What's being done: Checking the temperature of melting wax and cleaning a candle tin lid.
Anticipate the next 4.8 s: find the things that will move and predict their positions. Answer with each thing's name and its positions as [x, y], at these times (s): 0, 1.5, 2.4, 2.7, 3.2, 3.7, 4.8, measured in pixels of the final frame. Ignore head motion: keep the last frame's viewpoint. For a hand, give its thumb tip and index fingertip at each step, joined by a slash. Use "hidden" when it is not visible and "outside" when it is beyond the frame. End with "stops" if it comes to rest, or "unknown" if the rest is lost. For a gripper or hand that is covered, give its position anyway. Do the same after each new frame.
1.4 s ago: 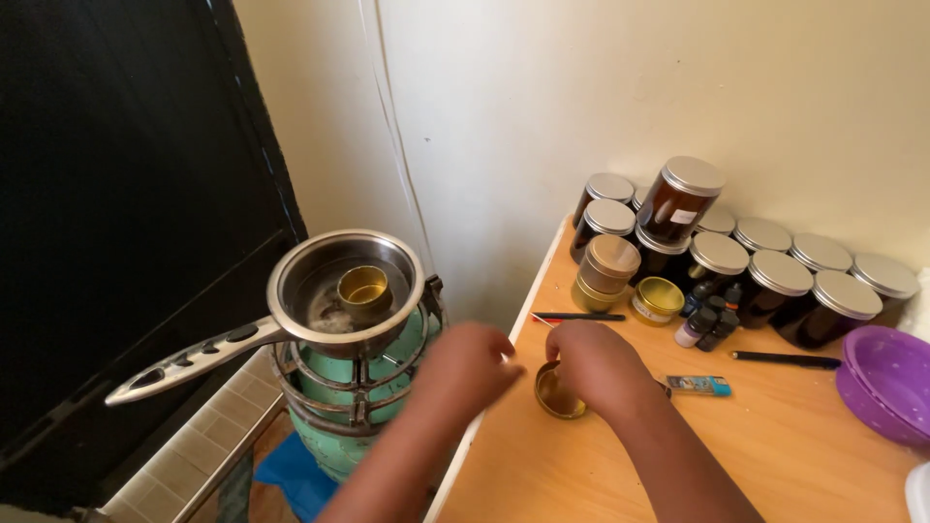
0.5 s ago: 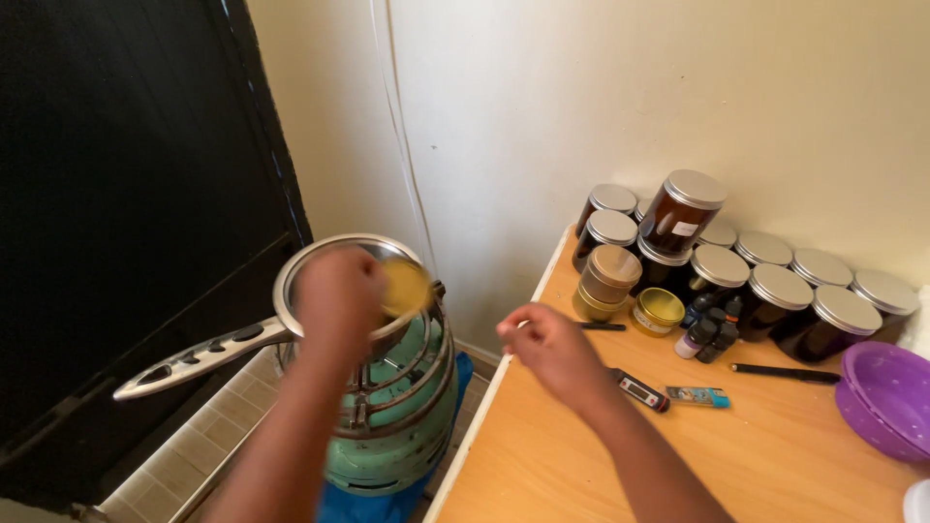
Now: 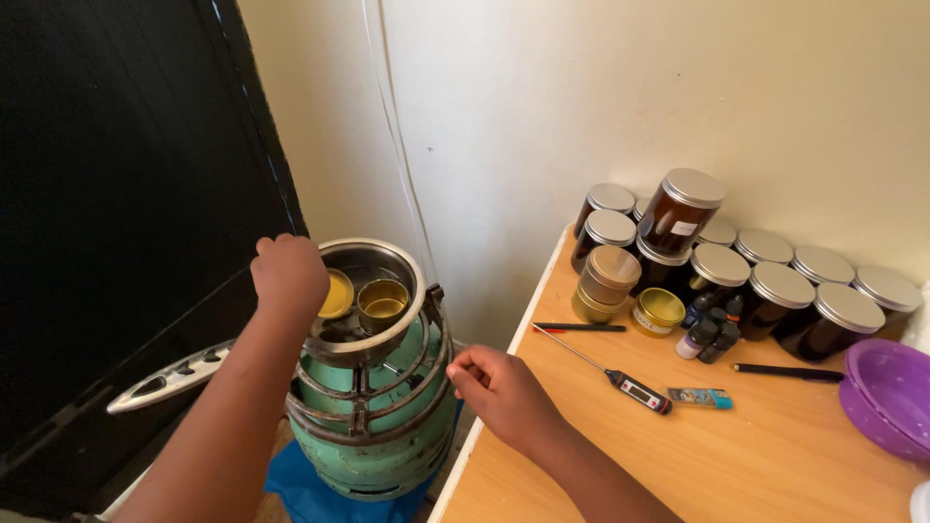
digital probe thermometer: [635, 389] [589, 358] [540, 283] [505, 248] [462, 249] [451, 255] [441, 271]
left hand: [306, 268]/[304, 263] [280, 343]/[287, 345] [504, 430]/[503, 438] [511, 437]/[511, 439] [492, 429]/[490, 437] [373, 389]/[377, 388] [191, 342]/[209, 344]
right hand: [450, 369]/[455, 389] [583, 350]/[578, 339] [563, 289]/[554, 272] [530, 245]/[538, 246] [477, 258]/[492, 243] [469, 261]/[481, 241] [457, 268]/[465, 244]

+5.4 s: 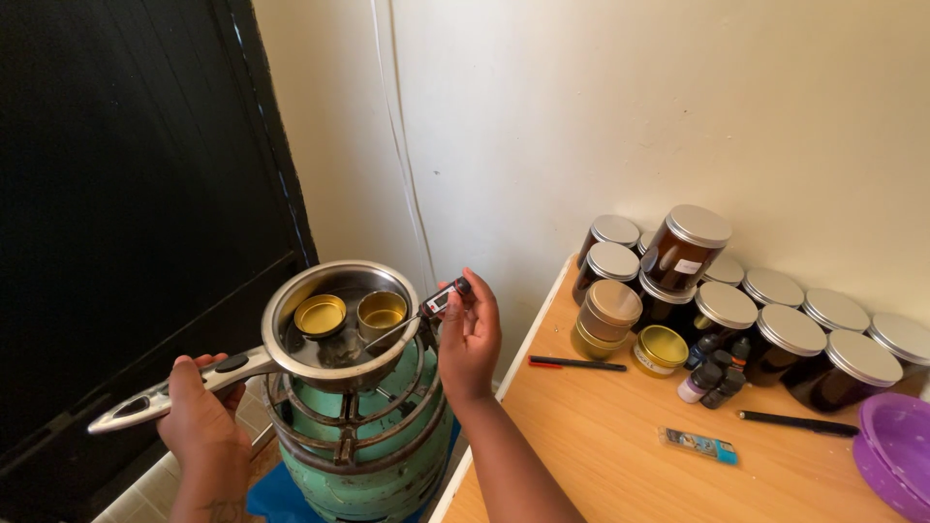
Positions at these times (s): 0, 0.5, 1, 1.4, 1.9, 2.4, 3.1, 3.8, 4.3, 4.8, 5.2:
left hand: [187, 360]/[206, 362] [184, 364]/[205, 365] [186, 364]/[206, 364] [186, 364]/[206, 364] [185, 364]/[205, 365] [187, 364]/[204, 364] [212, 353]/[209, 360] [216, 353]/[215, 357] [215, 354]/[212, 360] [216, 353]/[211, 359] [208, 359]/[230, 380]

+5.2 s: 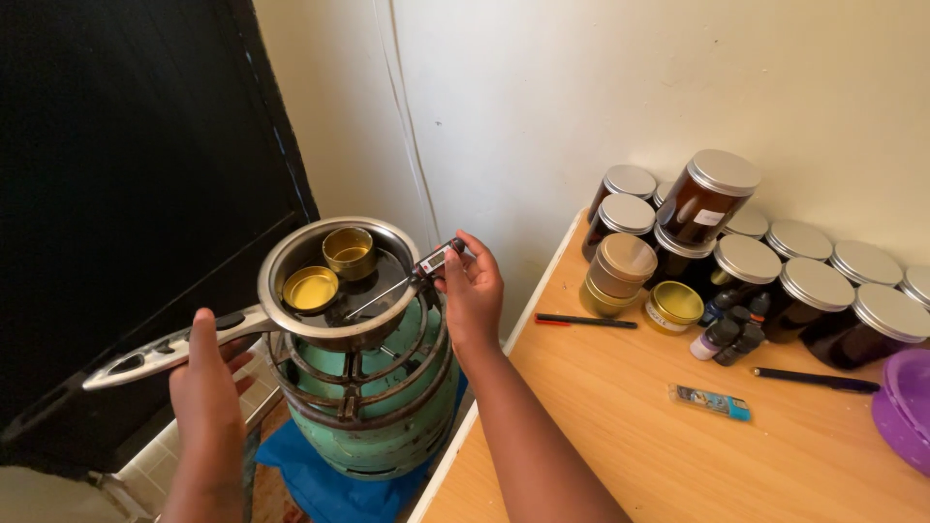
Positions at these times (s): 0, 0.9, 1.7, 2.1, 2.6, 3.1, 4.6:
left hand: [202, 317]/[228, 338] [240, 343]/[230, 336] stops

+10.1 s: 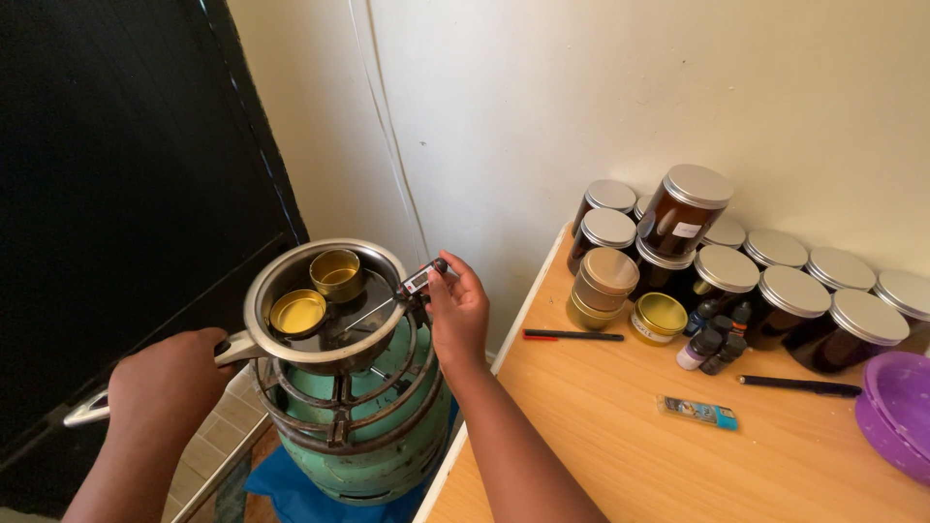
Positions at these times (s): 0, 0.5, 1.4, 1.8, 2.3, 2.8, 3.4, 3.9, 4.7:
gold candle tin lid: [298, 312] [298, 312] [298, 312] [300, 316] [308, 320] [313, 336] [319, 335] stops
digital probe thermometer: [416, 282] [416, 282] [403, 278] [388, 289] [390, 290] [384, 297] [395, 288] [400, 286] [390, 283]
right hand: [433, 274]/[440, 254] [433, 273]/[440, 254] [419, 280]/[432, 256] [405, 286]/[414, 259] [405, 286]/[414, 258] [397, 291]/[403, 261] [408, 284]/[418, 258] stops

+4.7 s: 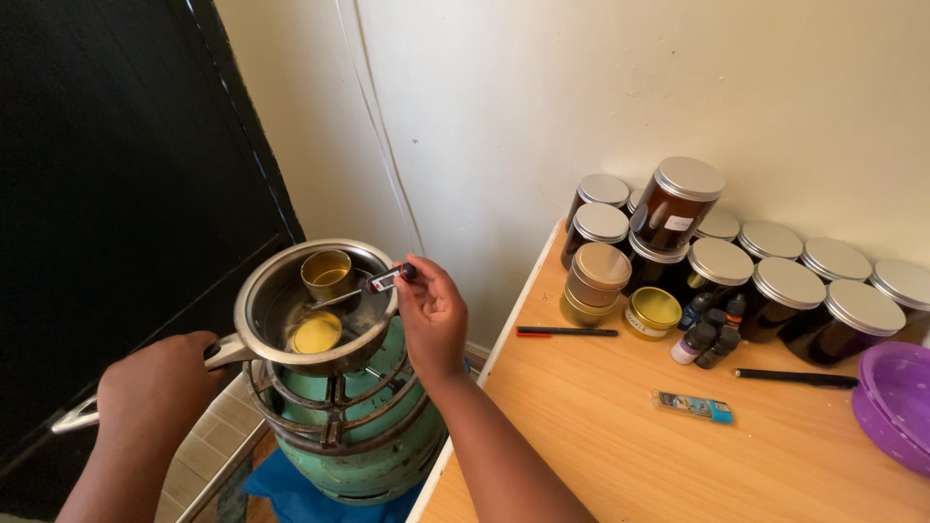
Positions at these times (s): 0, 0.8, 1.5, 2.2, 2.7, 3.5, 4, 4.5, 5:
gold candle tin lid: [315, 333] [317, 332] [315, 333] [314, 333] [311, 332] [299, 317] [292, 317] [280, 305] [275, 300]
digital probe thermometer: [382, 282] [384, 286] [382, 289] [385, 289] [339, 315] [331, 320] [336, 313] [342, 302] [346, 299]
left hand: [220, 366]/[214, 372] [218, 367]/[216, 371] [217, 373]/[212, 362] [246, 365]/[177, 309] [244, 362]/[197, 316] [254, 353]/[206, 319] [237, 345]/[211, 321] [244, 342]/[201, 320] [243, 325]/[219, 309]
right hand: [399, 283]/[409, 257] [397, 284]/[407, 258] [397, 286]/[406, 260] [398, 288]/[409, 264] [343, 325]/[345, 303] [334, 321]/[353, 320] [342, 312]/[362, 315] [354, 304]/[378, 308] [362, 300]/[381, 305]

